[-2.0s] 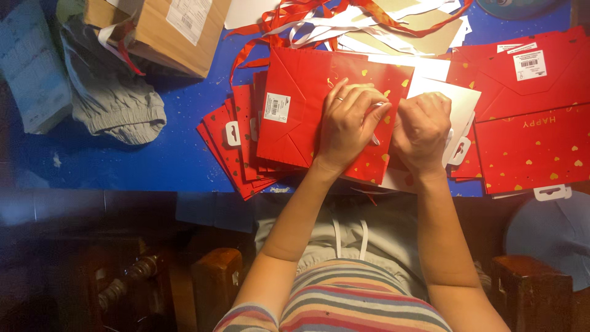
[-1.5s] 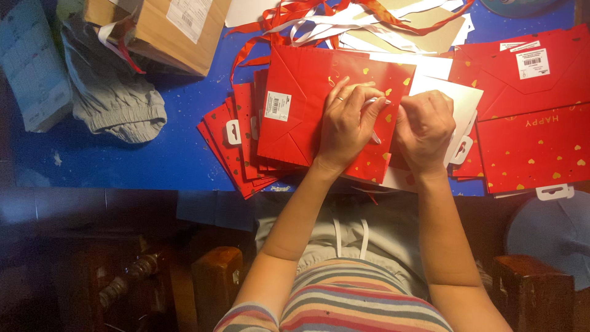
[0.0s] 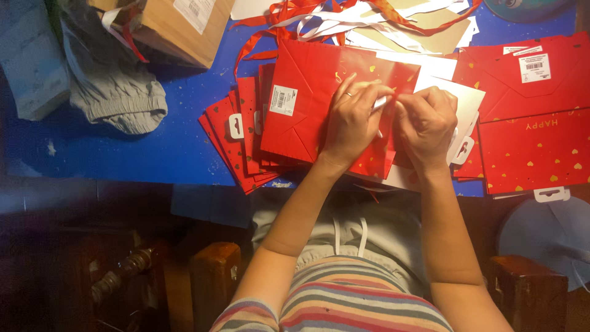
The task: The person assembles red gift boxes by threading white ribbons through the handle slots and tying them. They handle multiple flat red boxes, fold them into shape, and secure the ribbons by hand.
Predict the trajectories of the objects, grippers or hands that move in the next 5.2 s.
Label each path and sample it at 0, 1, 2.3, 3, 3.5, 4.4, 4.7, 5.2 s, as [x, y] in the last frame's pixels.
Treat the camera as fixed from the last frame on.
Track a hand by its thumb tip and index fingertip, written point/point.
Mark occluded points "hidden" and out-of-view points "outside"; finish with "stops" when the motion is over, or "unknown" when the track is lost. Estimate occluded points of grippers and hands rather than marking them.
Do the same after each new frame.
red gift bag with gold hearts: [336, 108] [337, 102] [333, 97] stops
white satin ribbon: [378, 104] [325, 93] [315, 91] [321, 95] [319, 97] [307, 108] stops
left hand: [387, 101]/[388, 91] [386, 126]/[380, 118] [380, 123]/[373, 117] stops
right hand: [398, 103]/[401, 101] [407, 106]/[406, 94] [394, 127]/[387, 109] [401, 115]/[398, 100] [387, 127]/[386, 113] [387, 124]/[402, 86] [385, 125]/[387, 112] [392, 125]/[391, 116]

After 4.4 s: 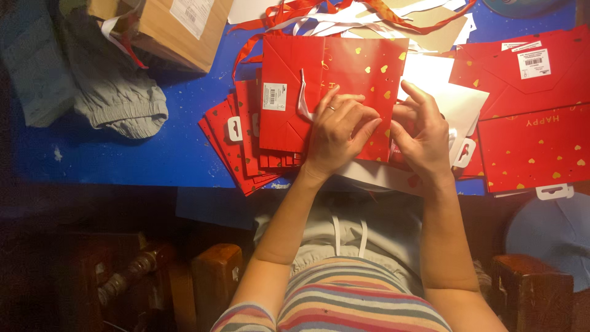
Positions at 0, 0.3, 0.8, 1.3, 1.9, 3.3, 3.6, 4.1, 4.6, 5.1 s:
white satin ribbon: [306, 109] [306, 109] [308, 111] [315, 115] [380, 119] [404, 128] [406, 131] [401, 134] [411, 125] [407, 132]
right hand: [387, 123]/[401, 85] [386, 124]/[387, 111] [393, 124]/[391, 115] [391, 122]/[392, 105] [401, 111]/[411, 86] [385, 126]/[387, 113] [390, 119]/[390, 115] [384, 128]/[386, 118] [397, 114]/[401, 103] [382, 132]/[388, 113]

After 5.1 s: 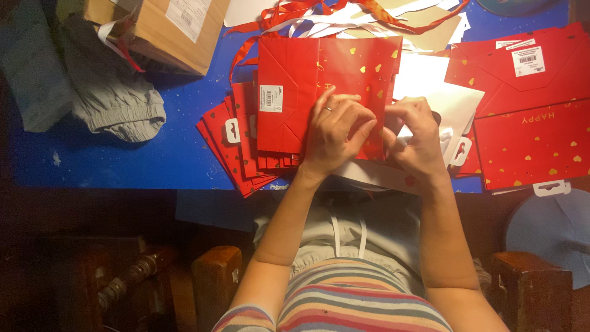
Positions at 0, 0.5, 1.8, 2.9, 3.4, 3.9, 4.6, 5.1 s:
red gift bag with gold hearts: [329, 98] [330, 98] [330, 98] [334, 97] [332, 95] [378, 127] [327, 86] [331, 87]
left hand: [374, 122]/[371, 117] [375, 124]/[371, 119] [375, 128]/[372, 123] [380, 116]/[376, 115] [385, 127]/[379, 127] [373, 188]/[356, 205] [366, 102]/[365, 78] [370, 118]/[369, 108]

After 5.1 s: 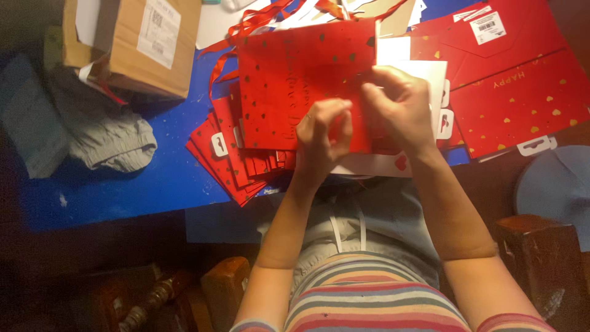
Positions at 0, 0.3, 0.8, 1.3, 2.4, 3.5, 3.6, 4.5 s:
red gift bag with gold hearts: [309, 88] [509, 63] [499, 65] stops
white 'Packed with Love' gift bag: [380, 124] [380, 124] [356, 113] [330, 111] [300, 108] stops
white satin ribbon: hidden hidden hidden [380, 117] [348, 99] [345, 112] [339, 103] [331, 99]
left hand: [351, 110]/[347, 101] [416, 135]/[422, 121] [409, 136]/[407, 105] [365, 109]/[365, 88] [347, 102]/[340, 102] [347, 102]/[342, 99] [340, 99]/[338, 95] [345, 101]/[334, 86]
right hand: [369, 84]/[368, 68] [512, 107]/[517, 95] [522, 144]/[508, 140] [403, 124]/[403, 101] [360, 95]/[359, 97] [358, 102]/[363, 103] [358, 101]/[362, 101] [359, 105]/[359, 99]

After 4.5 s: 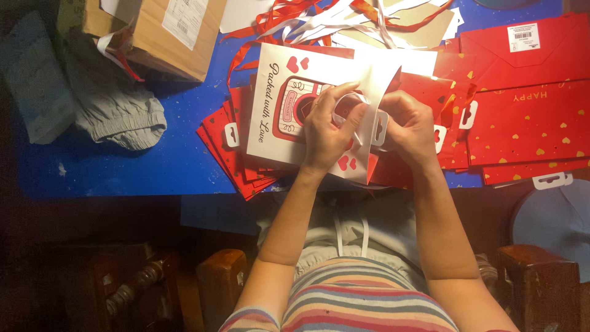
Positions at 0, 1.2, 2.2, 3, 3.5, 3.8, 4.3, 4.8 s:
white satin ribbon: [348, 101] [361, 102] [360, 125] [359, 120] [359, 120] [355, 120] [360, 120] [312, 80]
left hand: [364, 106]/[354, 89] [352, 98]/[347, 90] [369, 109]/[367, 97] [363, 104]/[357, 99] [366, 104]/[360, 101] [361, 103]/[355, 101] [367, 105]/[365, 96] [362, 140]/[357, 117]

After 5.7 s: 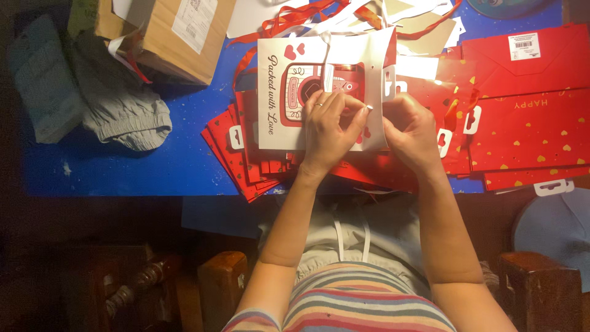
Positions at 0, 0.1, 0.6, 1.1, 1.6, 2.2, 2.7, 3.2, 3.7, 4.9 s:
white satin ribbon: [326, 74] [325, 75] [326, 75] [330, 76] [331, 84] [337, 85] [422, 109] [421, 116] [402, 124] [383, 120]
left hand: [367, 109]/[357, 109] [366, 113]/[359, 110] [369, 117]/[361, 114] [368, 115]/[362, 113] [371, 118]/[363, 116] [372, 119]/[362, 117] [373, 121]/[365, 119] [376, 124]/[366, 119] [372, 120]/[361, 117] [373, 123]/[366, 119]
right hand: [377, 117]/[376, 107] [380, 115]/[378, 107] [380, 114]/[382, 108] [383, 123]/[380, 107] [391, 115]/[394, 97] [389, 118]/[390, 96] [400, 104]/[406, 98] [400, 105]/[404, 102] [389, 121]/[387, 111] [388, 124]/[388, 108]

